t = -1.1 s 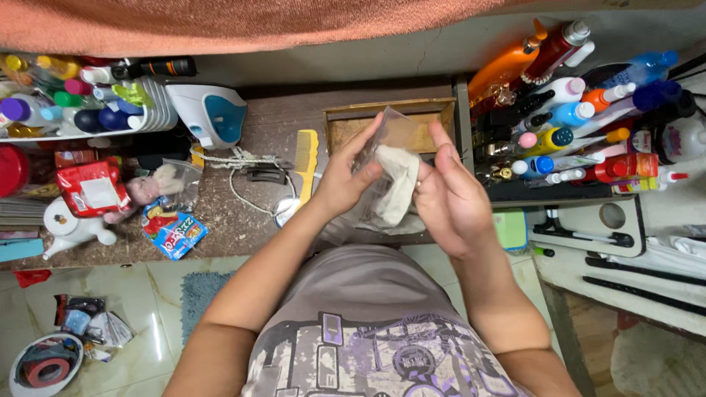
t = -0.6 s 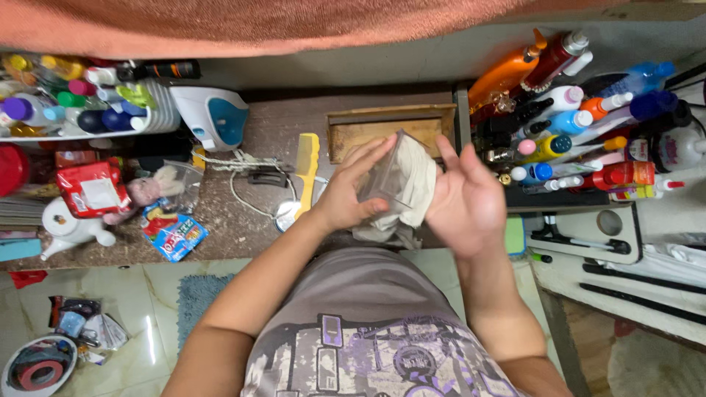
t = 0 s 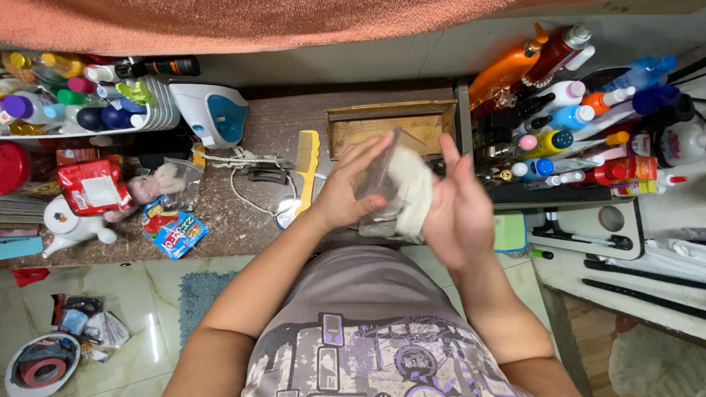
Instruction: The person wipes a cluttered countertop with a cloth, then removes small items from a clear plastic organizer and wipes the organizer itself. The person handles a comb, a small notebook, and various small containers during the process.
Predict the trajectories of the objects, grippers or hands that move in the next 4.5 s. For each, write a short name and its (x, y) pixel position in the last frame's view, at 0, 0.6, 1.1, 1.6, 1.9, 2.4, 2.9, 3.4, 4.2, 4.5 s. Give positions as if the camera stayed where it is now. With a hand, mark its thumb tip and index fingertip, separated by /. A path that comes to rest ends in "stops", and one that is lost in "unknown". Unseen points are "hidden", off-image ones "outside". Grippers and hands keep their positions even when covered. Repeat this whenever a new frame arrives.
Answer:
clear plastic organizer: (386, 182) (380, 178) (372, 181) (363, 189) (353, 176) (354, 177) (358, 183) (361, 191) stops
white cloth: (409, 193) (418, 210) (392, 172) (393, 164) (384, 200) (395, 175) (374, 155) (383, 175) (380, 161) (388, 152)
left hand: (381, 207)/(387, 136) (372, 195)/(373, 131) (380, 201)/(367, 140) (341, 192)/(371, 138) (304, 156)/(349, 118) (308, 127)/(354, 118) (323, 138)/(364, 124) (329, 153)/(367, 137) (345, 157)/(373, 134) (348, 158)/(377, 133)
right hand: (467, 159)/(437, 138) (450, 201)/(459, 186) (371, 243)/(376, 170) (415, 157)/(405, 128) (391, 185)/(398, 157) (405, 151)/(414, 140) (342, 184)/(367, 131) (364, 182)/(371, 150) (383, 186)/(362, 161) (405, 180)/(384, 147)

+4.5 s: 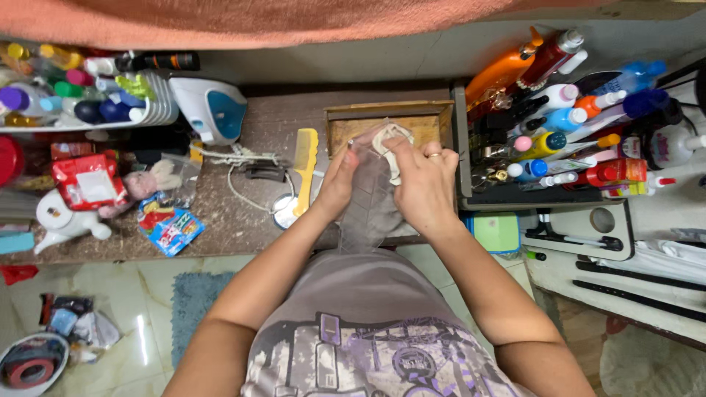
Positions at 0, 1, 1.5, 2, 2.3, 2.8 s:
clear plastic organizer: (371, 187) (370, 182) (372, 188) (373, 188) (383, 183) (381, 174)
white cloth: (392, 148) (391, 138) (389, 159) (393, 160) (408, 186) (408, 180)
left hand: (352, 154)/(380, 130) (360, 153)/(375, 127) (364, 162)/(379, 137) (372, 164)/(381, 135) (373, 184)/(383, 137) (384, 212)/(376, 144)
right hand: (408, 176)/(388, 143) (403, 172)/(393, 143) (403, 194)/(390, 166) (400, 195)/(392, 155) (412, 197)/(408, 180) (450, 150)/(399, 143)

